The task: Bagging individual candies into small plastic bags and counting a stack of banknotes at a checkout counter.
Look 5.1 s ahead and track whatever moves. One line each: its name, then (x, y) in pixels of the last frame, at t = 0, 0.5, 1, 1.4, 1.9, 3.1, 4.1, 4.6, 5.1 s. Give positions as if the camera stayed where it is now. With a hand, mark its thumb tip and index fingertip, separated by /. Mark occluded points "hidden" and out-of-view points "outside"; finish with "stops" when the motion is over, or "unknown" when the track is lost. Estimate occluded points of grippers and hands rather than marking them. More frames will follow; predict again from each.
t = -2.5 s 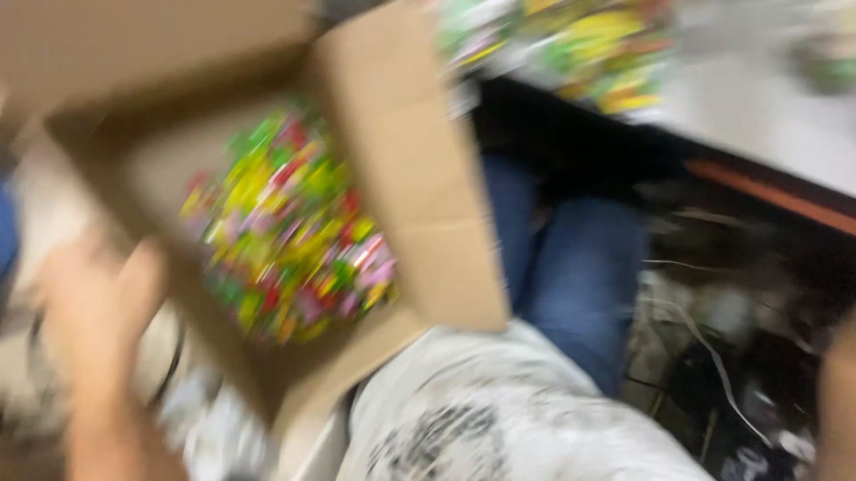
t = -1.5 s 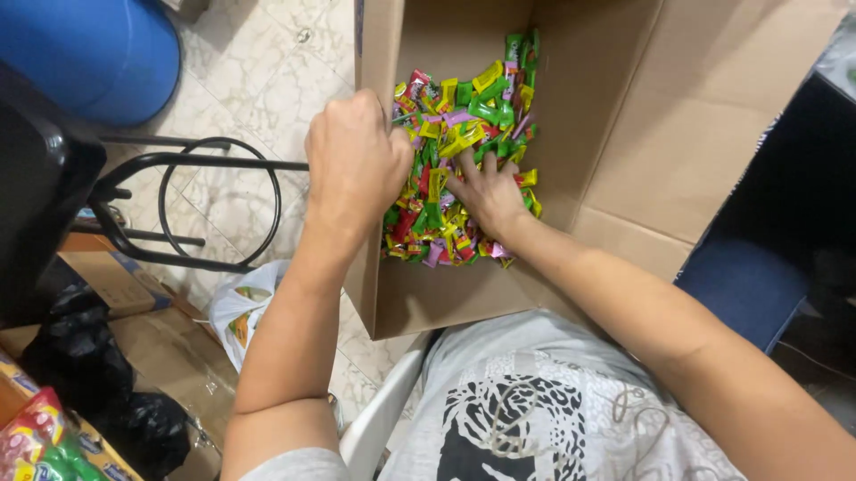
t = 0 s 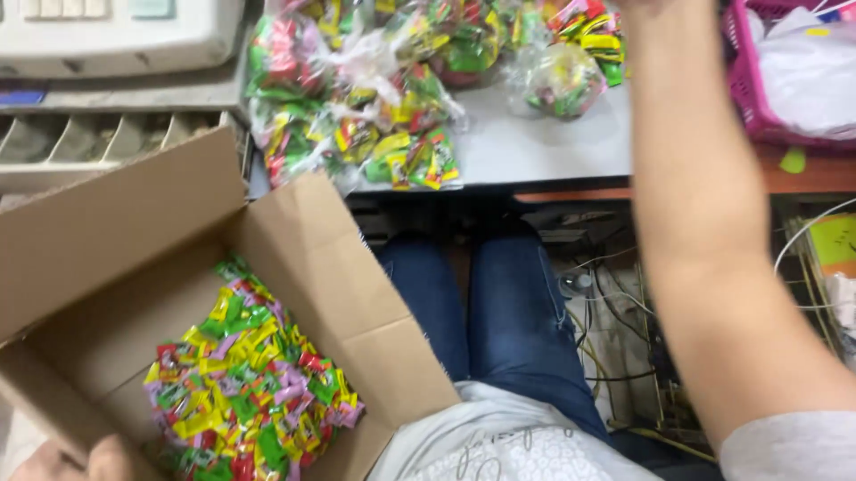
open cardboard box: (221, 334) (221, 328) (224, 344) (229, 349) (266, 361) hidden (229, 328) (248, 342) (268, 358)
left hand: (121, 429)/(115, 461) (110, 419)/(104, 469) (108, 441)/(101, 473) (111, 447)/outside (129, 434)/(122, 452) unknown

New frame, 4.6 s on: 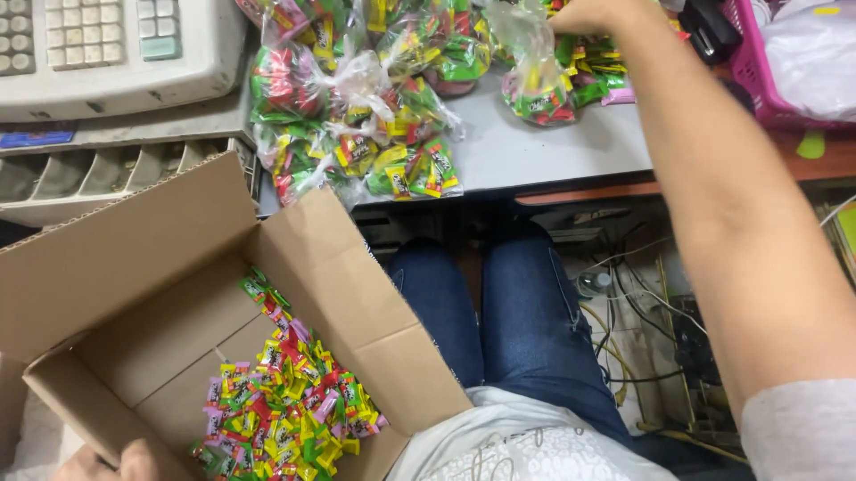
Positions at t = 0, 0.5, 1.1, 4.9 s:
open cardboard box: (256, 374) (275, 390) (266, 393) hidden

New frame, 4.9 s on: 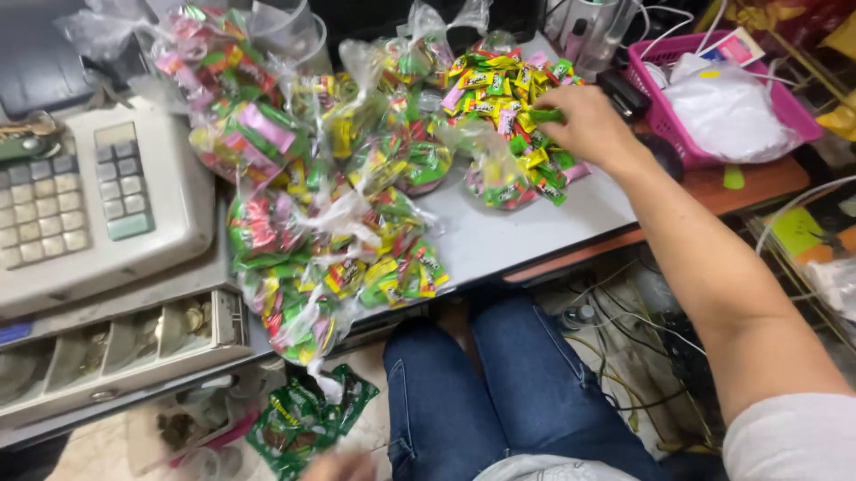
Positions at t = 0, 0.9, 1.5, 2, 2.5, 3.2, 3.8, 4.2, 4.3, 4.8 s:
small clear plastic bag of candies: (492, 171) (497, 171) (499, 176) (501, 169) (490, 157) (486, 162) (486, 159) (495, 155) stops
pink wrapped candy: hidden hidden hidden hidden hidden hidden hidden (562, 49) (538, 50) hidden
left hand: (381, 437)/(381, 430) (503, 140)/(489, 138) (492, 179)/(472, 164) (502, 178)/(481, 158) (500, 102)/(486, 122) (472, 134)/(480, 80) (483, 139)/(480, 82) (494, 130)/(493, 78) (498, 128)/(506, 76) (479, 125)/(487, 76)
right hand: (540, 128)/(537, 106) (536, 55)/(535, 36) (493, 100)/(489, 85) (518, 103)/(479, 78) (553, 116)/(552, 104) (499, 81)/(498, 57) (534, 127)/(535, 98) (570, 52)/(565, 44) (550, 52)/(542, 46) (561, 153)/(561, 135)

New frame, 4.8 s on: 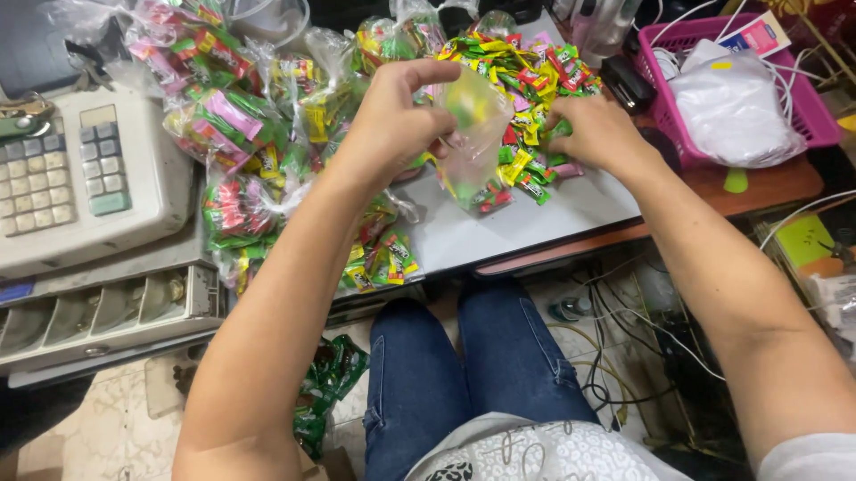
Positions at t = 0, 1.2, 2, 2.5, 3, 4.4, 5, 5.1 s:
small clear plastic bag of candies: (473, 147) (443, 198) (461, 224) hidden hidden hidden hidden hidden
left hand: (444, 126)/(460, 72) (448, 170)/(488, 165) (465, 273)/(470, 258) (490, 292)/(492, 299) (470, 297)/(462, 293) (347, 398)/(361, 390) (242, 378)/(229, 369) (240, 370)/(227, 359)
right hand: (551, 149)/(554, 129) (480, 241)/(493, 250) unknown

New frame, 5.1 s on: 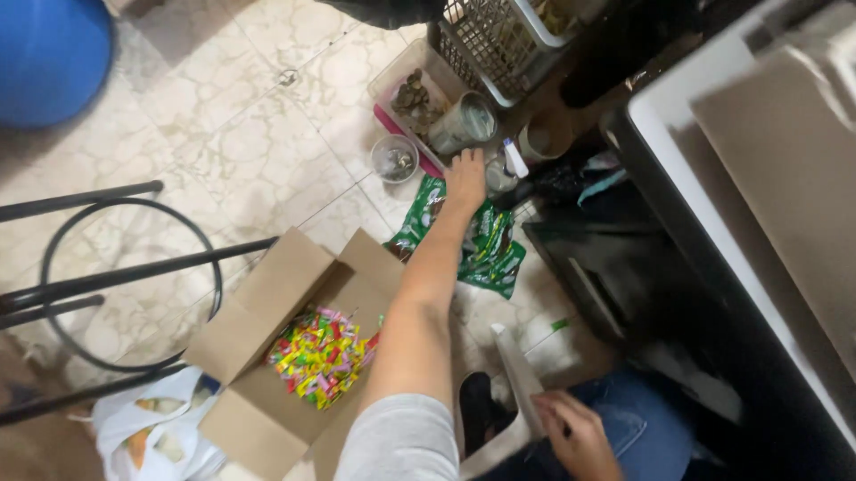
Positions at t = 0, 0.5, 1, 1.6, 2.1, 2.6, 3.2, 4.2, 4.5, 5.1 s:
clear plastic cash tub: (461, 124) (460, 128) (450, 161) outside outside outside outside outside outside outside
stack of banknotes: hidden hidden (453, 158) outside hidden outside outside outside outside outside
left hand: (473, 177)/(478, 153) (457, 154)/(465, 139) (437, 190)/(434, 192) outside unknown
right hand: (543, 410)/(532, 404) (537, 396)/(528, 390) (540, 392)/(534, 390) outside unknown

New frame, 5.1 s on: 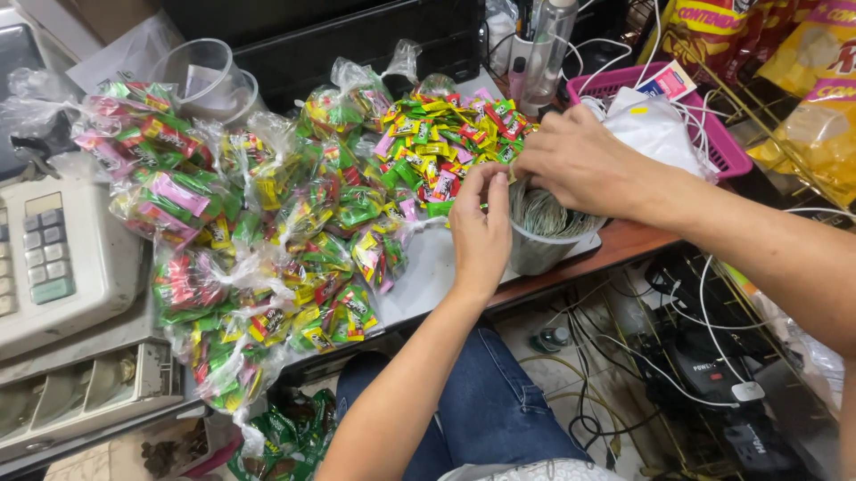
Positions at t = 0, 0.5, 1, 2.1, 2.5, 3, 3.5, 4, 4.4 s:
stack of banknotes: (548, 207) (588, 72) (357, 398) (376, 449) (362, 443) stops
small bunch of blue banknotes: hidden hidden hidden (439, 419) (447, 425) (428, 452) (426, 436) (416, 454) (426, 454)
left hand: (497, 176)/(505, 171) (495, 190)/(501, 174) (368, 388)/(388, 361) (407, 437)/(386, 427) (396, 437)/(368, 425) (412, 433)/(376, 416) (401, 431)/(372, 425) (408, 432)/(377, 422) (407, 434)/(376, 424)
right hand: (534, 183)/(527, 169) (609, 80)/(631, 66) (440, 427)/(433, 388) (443, 389)/(446, 375) (434, 404)/(436, 380) (413, 424)/(413, 412) (415, 418)/(415, 392) (405, 434)/(405, 415) (410, 430)/(410, 413)

